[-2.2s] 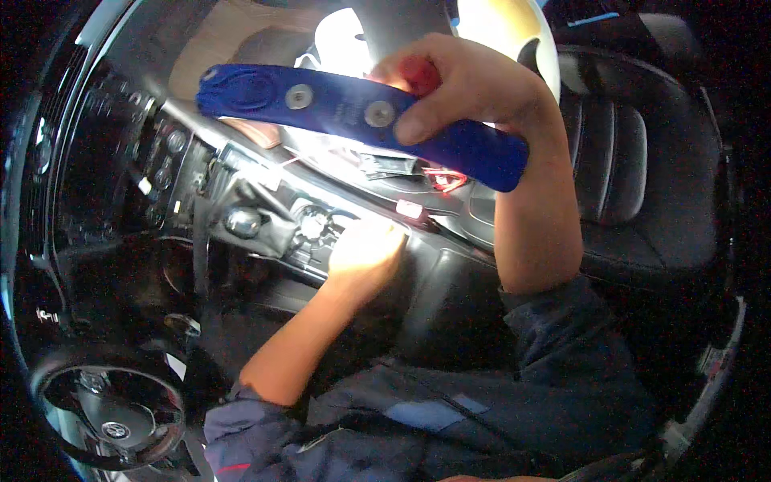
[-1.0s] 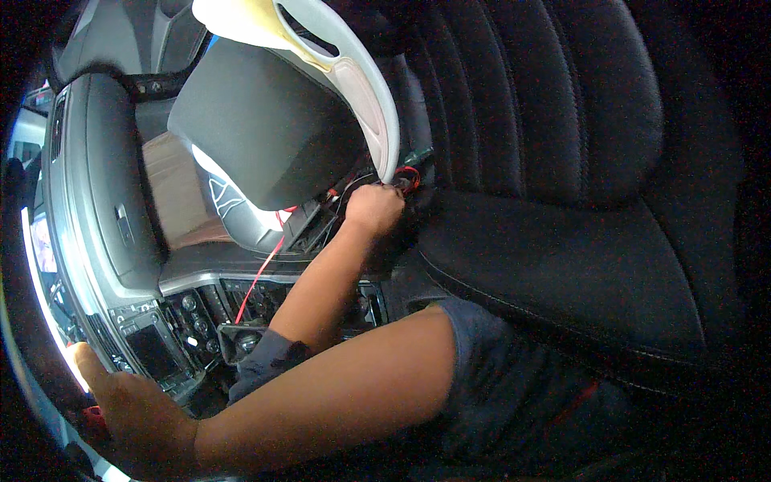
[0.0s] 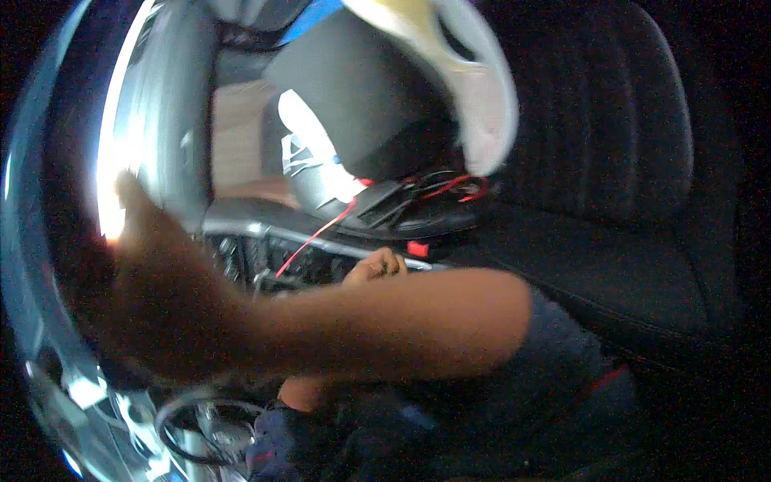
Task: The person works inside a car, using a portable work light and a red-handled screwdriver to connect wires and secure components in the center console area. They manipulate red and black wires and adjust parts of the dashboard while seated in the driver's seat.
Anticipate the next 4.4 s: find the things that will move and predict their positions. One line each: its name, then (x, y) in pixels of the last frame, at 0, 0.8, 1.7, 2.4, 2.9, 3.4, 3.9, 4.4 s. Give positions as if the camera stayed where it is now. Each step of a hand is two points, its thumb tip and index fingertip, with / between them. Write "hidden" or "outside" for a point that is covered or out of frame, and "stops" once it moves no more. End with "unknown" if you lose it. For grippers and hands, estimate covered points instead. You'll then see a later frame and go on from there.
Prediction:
blue portable work light: (82, 169) (169, 291) (207, 264) (203, 262) (200, 269) (201, 261) (207, 270) (202, 271)
red-handled screwdriver: hidden (161, 273) (219, 259) (217, 255) (214, 261) (218, 253) (224, 261) (224, 280)
left hand: (390, 266)/(396, 269) (239, 292)/(243, 285) (284, 247)/(288, 238) (277, 247)/(284, 237) (274, 246)/(280, 236) (276, 249)/(282, 238) (272, 271)/(276, 260) (272, 288)/(275, 286)
right hand: (84, 259)/(100, 218) (169, 302)/(174, 285) (230, 294)/(220, 267) (224, 288)/(216, 266) (216, 291)/(215, 271) (219, 284)/(215, 266) (228, 294)/(221, 273) (239, 316)/(233, 290)

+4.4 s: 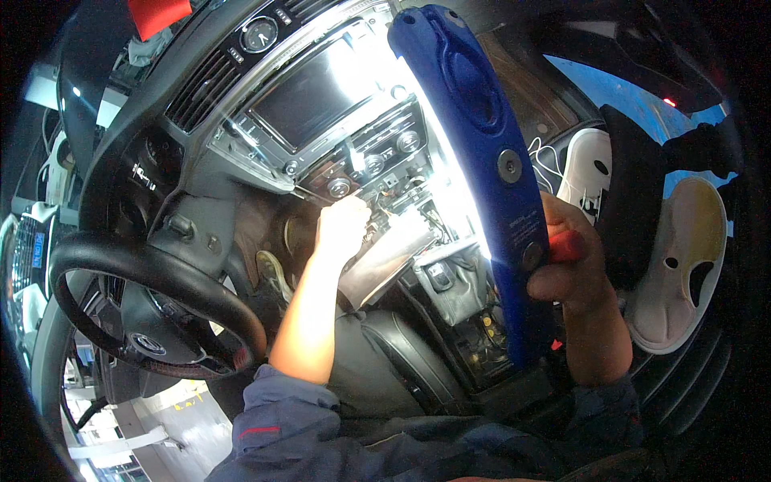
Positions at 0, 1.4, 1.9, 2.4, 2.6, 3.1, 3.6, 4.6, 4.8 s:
blue portable work light: (506, 175) (507, 167) (467, 224) (501, 135) (485, 113) (258, 7) (201, 58) (189, 60) (189, 60)
red-handled screwdriver: (564, 246) (564, 200) (494, 224) (545, 176) (539, 185) (551, 219) (537, 188) (418, 127) (419, 137)
left hand: (363, 212)/(366, 212) (381, 205)/(379, 208) (382, 205)/(380, 206) (375, 205)/(373, 204) (399, 180)/(366, 149) (226, 59)/outside (174, 78)/(194, 39) (391, 215)/(387, 198) (401, 201)/(399, 184)
right hand: (526, 295)/(514, 244) (529, 235)/(509, 182) (487, 251)/(477, 226) (514, 199)/(512, 159) (504, 196)/(515, 155) (507, 212)/(543, 158) (525, 198)/(540, 180) (396, 145)/(404, 122) (407, 156)/(411, 133)

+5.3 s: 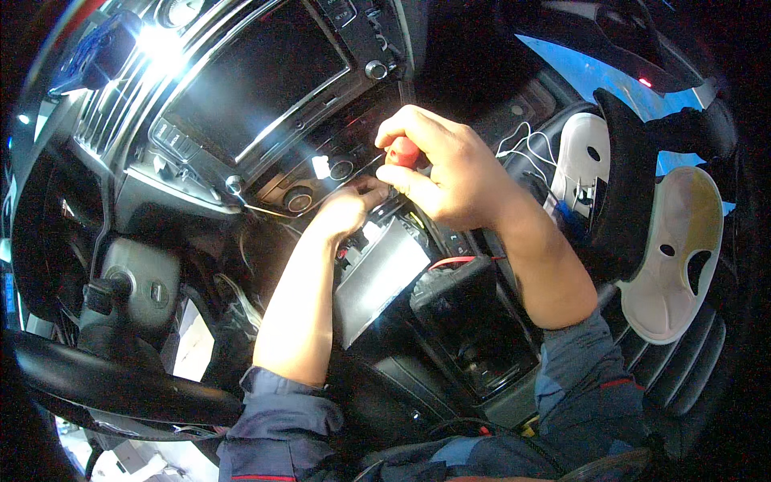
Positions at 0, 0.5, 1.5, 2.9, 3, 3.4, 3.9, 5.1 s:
red-handled screwdriver: (401, 152) (399, 150) hidden hidden (378, 167) (380, 168) (382, 169) (361, 162)
right hand: (387, 171)/(391, 145) (386, 166)/(388, 142) (359, 165)/(366, 147) (359, 181)/(345, 150) (359, 178)/(340, 141) (357, 181)/(341, 150) (364, 177)/(348, 137) (365, 175)/(355, 156)

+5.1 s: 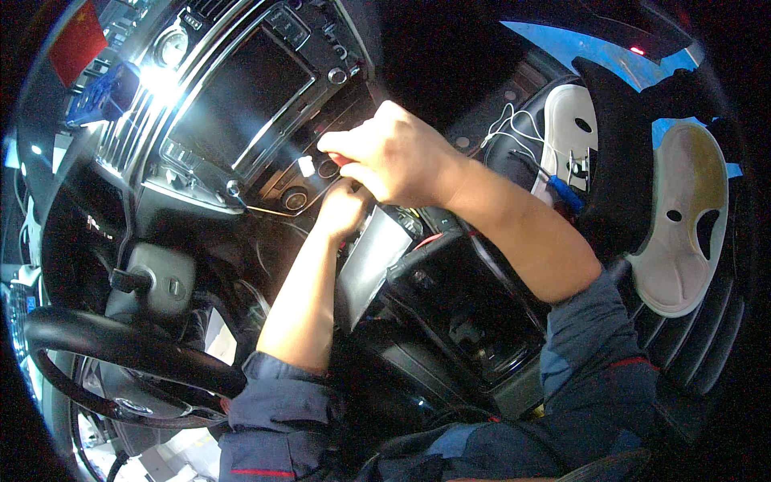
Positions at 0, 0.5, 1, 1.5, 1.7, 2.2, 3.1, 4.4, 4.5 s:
red-handled screwdriver: (341, 158) (338, 151) (334, 143) (335, 166) (337, 165) (331, 177) (328, 176) hidden hidden
left hand: (375, 183)/(368, 183) (369, 173)/(363, 168) (339, 218)/(337, 209) (346, 220)/(341, 203) (345, 220)/(342, 196) (345, 221)/(349, 193) (345, 219)/(347, 202) (331, 215)/(322, 195) (328, 214)/(320, 193)
right hand: (345, 169)/(335, 153) (345, 156)/(349, 144) (331, 155)/(335, 140) (333, 175)/(325, 151) (333, 174)/(328, 152) (329, 187)/(318, 166) (323, 189)/(321, 169) (303, 213)/(299, 198) (299, 215)/(297, 200)

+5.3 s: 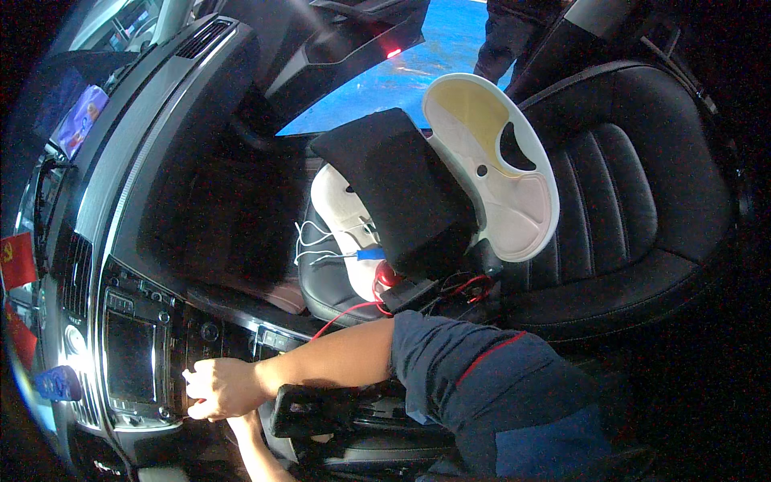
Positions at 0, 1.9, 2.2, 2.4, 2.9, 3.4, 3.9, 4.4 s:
red-handled screwdriver: hidden hidden hidden (208, 389) (208, 397) (208, 394) (218, 396) (226, 387)
left hand: (241, 389)/(227, 376) (191, 392)/(187, 382) (194, 388)/(205, 394) (187, 389)/(182, 377) (184, 395)/(183, 386) (183, 394)/(186, 385) (201, 388)/(193, 387) (230, 387)/(213, 387)
right hand: (212, 421)/(204, 408) (217, 402)/(213, 392) (237, 401)/(234, 392) (234, 397)/(238, 388) (248, 389)/(251, 387) (246, 393)/(248, 391) (246, 396)/(244, 392) (248, 389)/(251, 387)

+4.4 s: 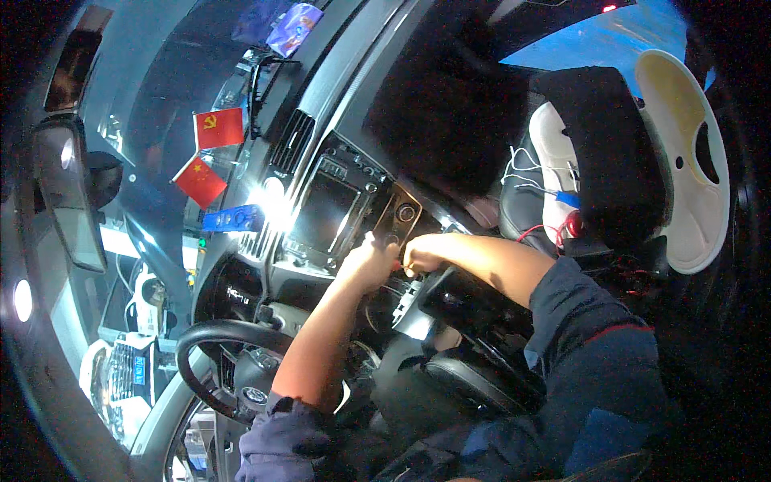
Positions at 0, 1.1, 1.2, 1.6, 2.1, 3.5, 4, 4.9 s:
red-handled screwdriver: (395, 265) (384, 256) (384, 256) (384, 264) (385, 264) hidden hidden (354, 224)
left hand: (400, 265)/(385, 259) (386, 271)/(397, 259) (393, 259)/(388, 252) (391, 262)/(379, 264) (392, 267)/(381, 265) (404, 270)/(385, 268) (385, 272)/(379, 270) (385, 408)/(373, 387)
right hand: (412, 275)/(416, 275) (408, 278)/(410, 276) (407, 278)/(408, 277) (409, 277)/(410, 276) (406, 278)/(412, 277) (416, 272)/(416, 274) (414, 279)/(419, 278) (384, 239)/(391, 229)

